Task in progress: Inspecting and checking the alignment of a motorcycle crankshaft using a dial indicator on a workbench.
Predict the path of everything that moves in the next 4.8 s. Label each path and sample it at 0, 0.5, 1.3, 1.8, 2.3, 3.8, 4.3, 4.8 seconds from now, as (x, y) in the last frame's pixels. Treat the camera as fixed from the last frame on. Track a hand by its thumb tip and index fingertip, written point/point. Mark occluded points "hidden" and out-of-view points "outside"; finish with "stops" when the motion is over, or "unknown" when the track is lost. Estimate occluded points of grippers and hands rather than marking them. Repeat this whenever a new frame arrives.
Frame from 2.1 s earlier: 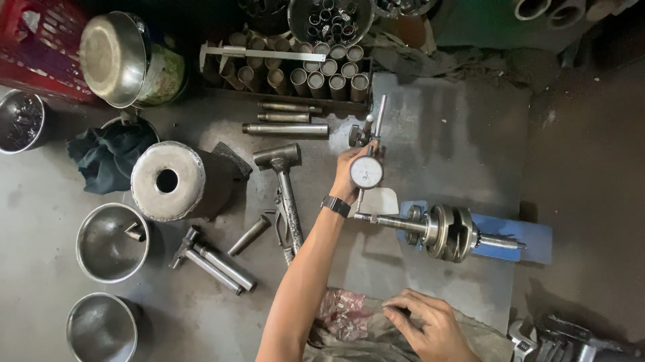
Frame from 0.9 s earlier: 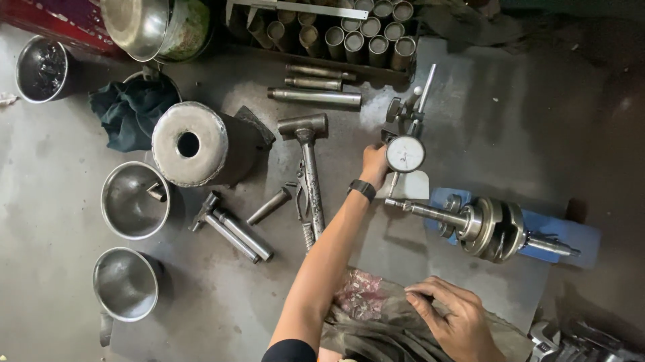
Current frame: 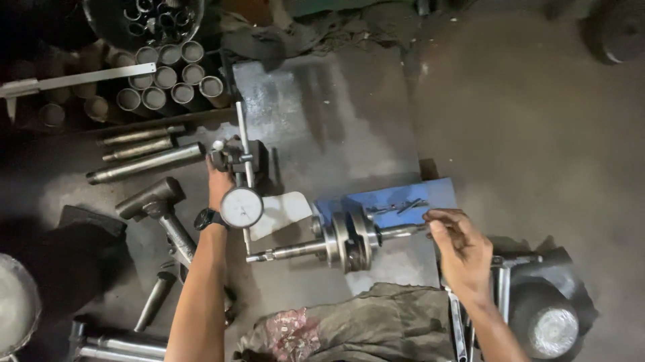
steel crankshaft with connecting rod: (351, 241) (370, 248) (378, 239) (373, 239) (364, 233) (353, 228) (355, 226) (352, 235)
dial indicator on magnetic stand: (242, 191) (236, 200) (234, 196) (233, 197) (227, 196) stops
left hand: (246, 172)/(234, 149) (246, 184)/(227, 144) (247, 183)/(226, 143) (245, 181)/(225, 143) (260, 215)/(249, 188) (267, 251)/(274, 231) (243, 255)/(262, 236) (320, 275)/(300, 229)
right hand: (440, 224)/(437, 216) (428, 230)/(420, 234) (428, 222)/(428, 232) (421, 238)/(424, 224) (419, 229)/(416, 228) (402, 230)/(400, 219) (414, 210)/(407, 223) (410, 230)/(410, 217)

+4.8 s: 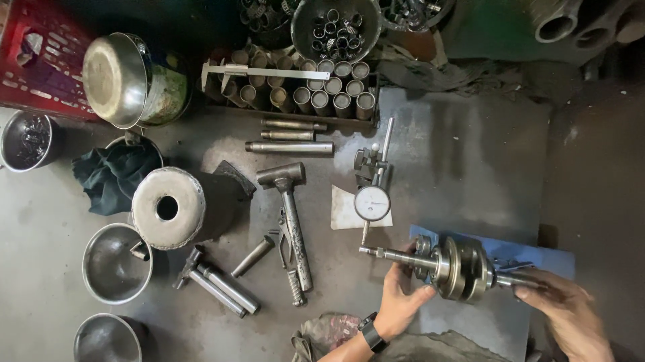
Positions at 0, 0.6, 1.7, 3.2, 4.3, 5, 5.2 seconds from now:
steel crankshaft with connecting rod: (463, 268) (463, 276) (462, 276) (462, 276) (494, 356) outside outside
left hand: (433, 289)/(415, 243) (438, 288)/(415, 243) (436, 288)/(413, 244) (435, 286)/(413, 245) outside outside outside
right hand: (522, 290)/(523, 278) (533, 285)/(527, 293) (532, 294)/(525, 284) (522, 294)/(523, 283) (488, 292)/(461, 282) outside outside

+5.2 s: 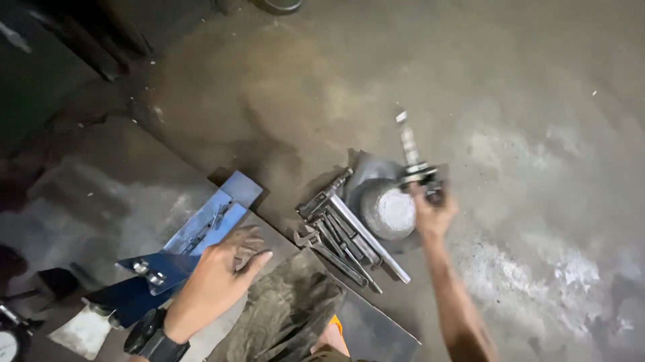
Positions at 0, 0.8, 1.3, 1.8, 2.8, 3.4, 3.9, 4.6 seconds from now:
steel crankshaft with connecting rod: (421, 177) (294, 230) (117, 325) (135, 317) (189, 287) (192, 284) (201, 280) (192, 288)
left hand: (270, 254)/(258, 238) (213, 290)/(210, 276) outside/(113, 360) (133, 352)/(136, 344) (128, 353)/(107, 331) outside/(99, 334) (125, 358)/(106, 332) (118, 361)/(108, 332)
right hand: (411, 185)/(429, 172) (305, 252)/(302, 198) (158, 346)/(53, 308) (162, 339)/(70, 304) (235, 221)/(248, 226) (244, 219)/(255, 220) (256, 221)/(263, 214) (248, 235)/(247, 228)

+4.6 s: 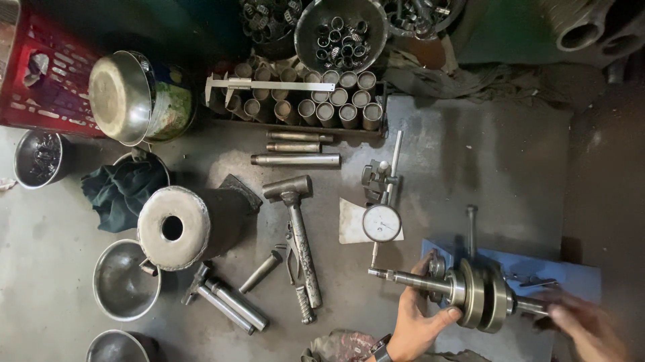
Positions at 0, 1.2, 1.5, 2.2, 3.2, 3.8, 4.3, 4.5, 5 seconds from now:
steel crankshaft with connecting rod: (481, 296) (479, 302) (479, 303) (477, 303) (252, 351) (116, 261) (105, 272) (111, 272) (111, 272)
ribbed steel punch: (303, 305) (303, 305) (303, 305) (303, 305) (303, 305) (303, 305) (303, 305) (303, 305) (298, 335)
left hand: (458, 311)/(431, 256) (455, 317)/(431, 258) (454, 316)/(429, 258) (452, 318)/(429, 259) (201, 340)/(212, 315) (134, 251)/(142, 245) (131, 268)/(141, 261) (175, 302)/(177, 291) (294, 350)/(265, 319)
right hand: (543, 314)/(537, 302) (559, 305)/(544, 313) (541, 316)/(540, 311) (552, 305)/(536, 296) (390, 281)/(389, 249) (203, 215)/(201, 203) (201, 225)/(187, 204) (275, 227)/(277, 218) (302, 328)/(301, 320)

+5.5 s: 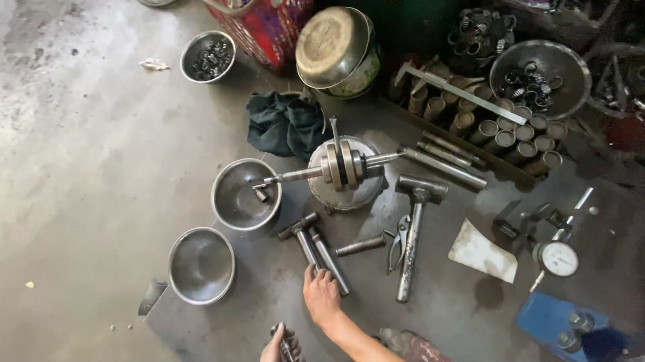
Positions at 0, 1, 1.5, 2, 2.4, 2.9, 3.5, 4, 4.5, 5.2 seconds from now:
steel crankshaft with connecting rod: (342, 166) (342, 166) (342, 166) (342, 166) (342, 166) (342, 166) (422, 224) outside outside outside
small steel hammer: (305, 244) (451, 245) (569, 257) (452, 237) (362, 254) (348, 246) stops
ribbed steel punch: (284, 345) (357, 158) (363, 176) (334, 181) (322, 284) stops
left hand: (283, 325)/(291, 336) (360, 171)/(353, 147) (369, 183)/(360, 162) (355, 182)/(347, 162) (330, 289)/(321, 288) (283, 209)/(292, 195) (339, 206)/(360, 193) outside/(600, 354) (549, 340)/(549, 332) (543, 334)/(545, 329)
right hand: (312, 284)/(314, 266) (433, 268)/(435, 254) (434, 215)/(434, 221) (441, 254)/(436, 260) (365, 284)/(373, 260) (395, 202)/(402, 182) (496, 253)/(505, 220) outside outside outside

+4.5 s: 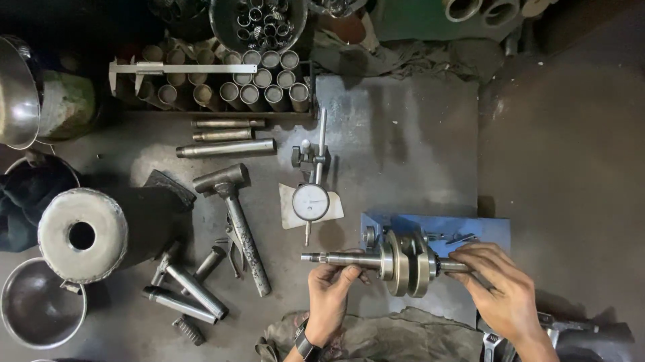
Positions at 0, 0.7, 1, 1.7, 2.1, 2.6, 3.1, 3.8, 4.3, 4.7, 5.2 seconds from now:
steel crankshaft with connecting rod: (407, 262) (403, 258) (405, 257) (412, 268) (411, 266) (413, 268) (415, 270) (403, 255) (406, 257) (413, 260) (423, 259)
left hand: (358, 268)/(361, 257) (356, 263)/(361, 253) (367, 268)/(350, 233) (385, 283)/(364, 230) (384, 284)/(363, 231) (384, 286)/(364, 233) (371, 290)/(357, 237) (301, 162)/(300, 158) (301, 173)/(296, 168) (312, 172)/(302, 141) (318, 175)/(304, 143)
right hand: (454, 274)/(457, 256) (449, 270)/(450, 250) (467, 275)/(469, 247) (473, 257)/(472, 271) (466, 278)/(467, 265) (473, 269)/(472, 265) (478, 264)/(466, 262) (477, 248)/(459, 237) (476, 247)/(456, 260) (465, 270)/(461, 260) (484, 257)/(477, 266)

